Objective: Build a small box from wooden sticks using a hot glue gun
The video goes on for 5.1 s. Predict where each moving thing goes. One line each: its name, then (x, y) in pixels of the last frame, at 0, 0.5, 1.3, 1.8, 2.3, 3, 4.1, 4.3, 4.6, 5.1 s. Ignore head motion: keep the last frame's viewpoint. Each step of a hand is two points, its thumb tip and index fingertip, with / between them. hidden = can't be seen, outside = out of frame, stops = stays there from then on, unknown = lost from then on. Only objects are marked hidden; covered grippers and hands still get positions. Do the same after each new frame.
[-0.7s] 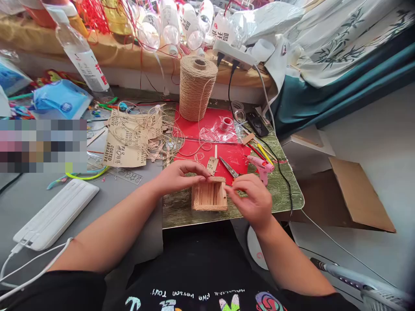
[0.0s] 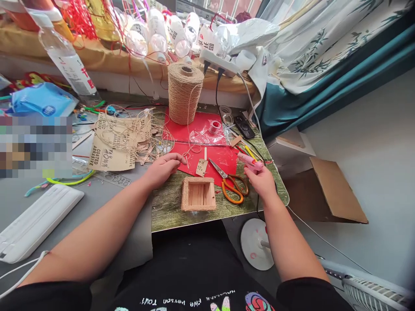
pink hot glue gun: (252, 163) (218, 198) (212, 200) (209, 200) (209, 198) (211, 195) (212, 190) stops
strand of jute twine: (187, 156) (185, 164) (183, 164) stops
left hand: (183, 163)/(187, 165) (191, 176)/(190, 180) (191, 178)/(182, 181) stops
right hand: (245, 169)/(245, 162) (224, 205)/(218, 203) (214, 206)/(215, 205) (205, 203)/(213, 205) (208, 202)/(203, 204) (209, 199)/(209, 202) (211, 193)/(205, 194) (209, 191)/(211, 193) (209, 190)/(216, 191) (210, 190)/(208, 190)

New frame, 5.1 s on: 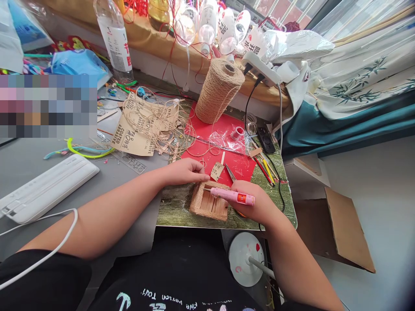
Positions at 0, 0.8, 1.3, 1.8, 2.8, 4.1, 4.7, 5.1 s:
pink hot glue gun: (233, 197) (233, 198) (250, 195) (263, 181) stops
strand of jute twine: (202, 162) (203, 162) (204, 162) (209, 157) (214, 166) (211, 167) (210, 161) (209, 161)
left hand: (211, 180)/(196, 180) (211, 180)/(196, 180) (210, 172)/(203, 180) (210, 170)/(214, 169) (213, 194)/(221, 197) (212, 194)/(219, 196) (214, 186)/(220, 182) (214, 184)/(218, 182)
right hand: (226, 198)/(222, 197) (225, 198)/(234, 205) (237, 198)/(232, 190) (257, 183)/(256, 176) (211, 214)/(207, 210) (208, 216)/(200, 209) stops

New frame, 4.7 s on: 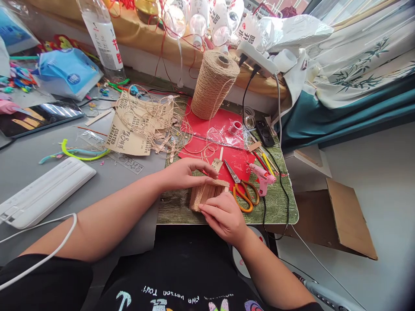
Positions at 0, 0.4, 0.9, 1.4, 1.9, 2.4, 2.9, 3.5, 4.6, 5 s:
left hand: (212, 183)/(218, 179) (212, 181)/(216, 178) (210, 180)/(217, 178) (209, 180)/(216, 178) (209, 180)/(216, 178) (209, 177)/(214, 175) (206, 185)/(216, 173) (203, 185)/(218, 174) (212, 167)/(213, 167) (210, 168)/(213, 170)

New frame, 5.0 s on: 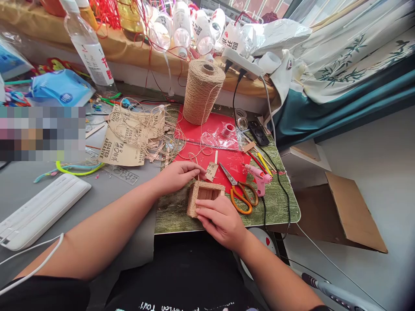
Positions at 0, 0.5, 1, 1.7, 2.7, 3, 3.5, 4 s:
left hand: (203, 173)/(207, 175) (205, 174)/(199, 173) (205, 173)/(201, 173) (201, 169)/(195, 173) (203, 172)/(202, 169) (202, 188)/(206, 172) (198, 189)/(207, 178) (201, 173)/(205, 171)

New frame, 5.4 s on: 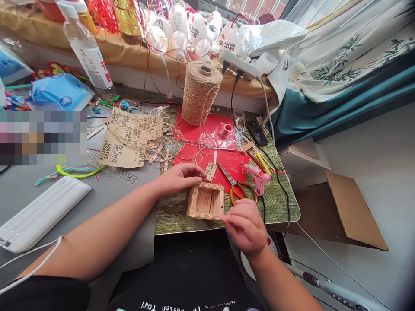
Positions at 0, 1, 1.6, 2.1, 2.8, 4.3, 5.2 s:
orange-handled scissors: (237, 187) (241, 194) (234, 199) (228, 198) stops
left hand: (203, 181)/(205, 178) (192, 171)/(200, 163) (191, 169)/(198, 163) (190, 172)/(198, 166) (192, 171)/(198, 167) (192, 173)/(199, 167) (186, 160)/(191, 154)
right hand: (225, 218)/(226, 220) (245, 205)/(244, 196) (237, 213)/(240, 197) (229, 210)/(233, 196) (229, 206)/(232, 195) (235, 199)/(237, 200) (235, 203)/(235, 196)

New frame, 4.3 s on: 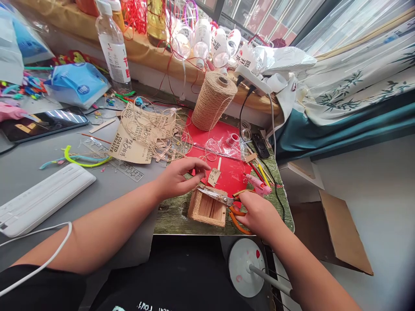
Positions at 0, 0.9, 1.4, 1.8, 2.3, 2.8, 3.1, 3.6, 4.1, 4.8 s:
small wooden stick box: (207, 207) (207, 207) (207, 207) (211, 202) (211, 200) (215, 200) (217, 200) (220, 201) stops
pink hot glue gun: (259, 186) (259, 186) (259, 186) (259, 186) (259, 186) (259, 186) (259, 186) (259, 186) (260, 187) (247, 198)
orange-handled scissors: (231, 204) (232, 203) (232, 203) (231, 202) (239, 199) (233, 198) (233, 197) (237, 201) stops
strand of jute twine: (200, 169) (199, 162) (202, 160) (204, 156) stops
left hand: (203, 176)/(210, 171) (198, 163)/(204, 158) (193, 162)/(202, 163) (209, 187)/(211, 184) (207, 186)/(209, 185) (210, 181)/(208, 184) (209, 178)/(210, 182) (212, 182)/(213, 184) stops
right hand: (238, 206)/(240, 208) (237, 210)/(238, 204) (231, 213)/(239, 208) (233, 211)/(238, 204) (239, 207)/(248, 207) (236, 207)/(240, 206) (242, 201)/(241, 202) (263, 202)/(261, 204) (256, 195)/(259, 193) (242, 207)/(237, 201)

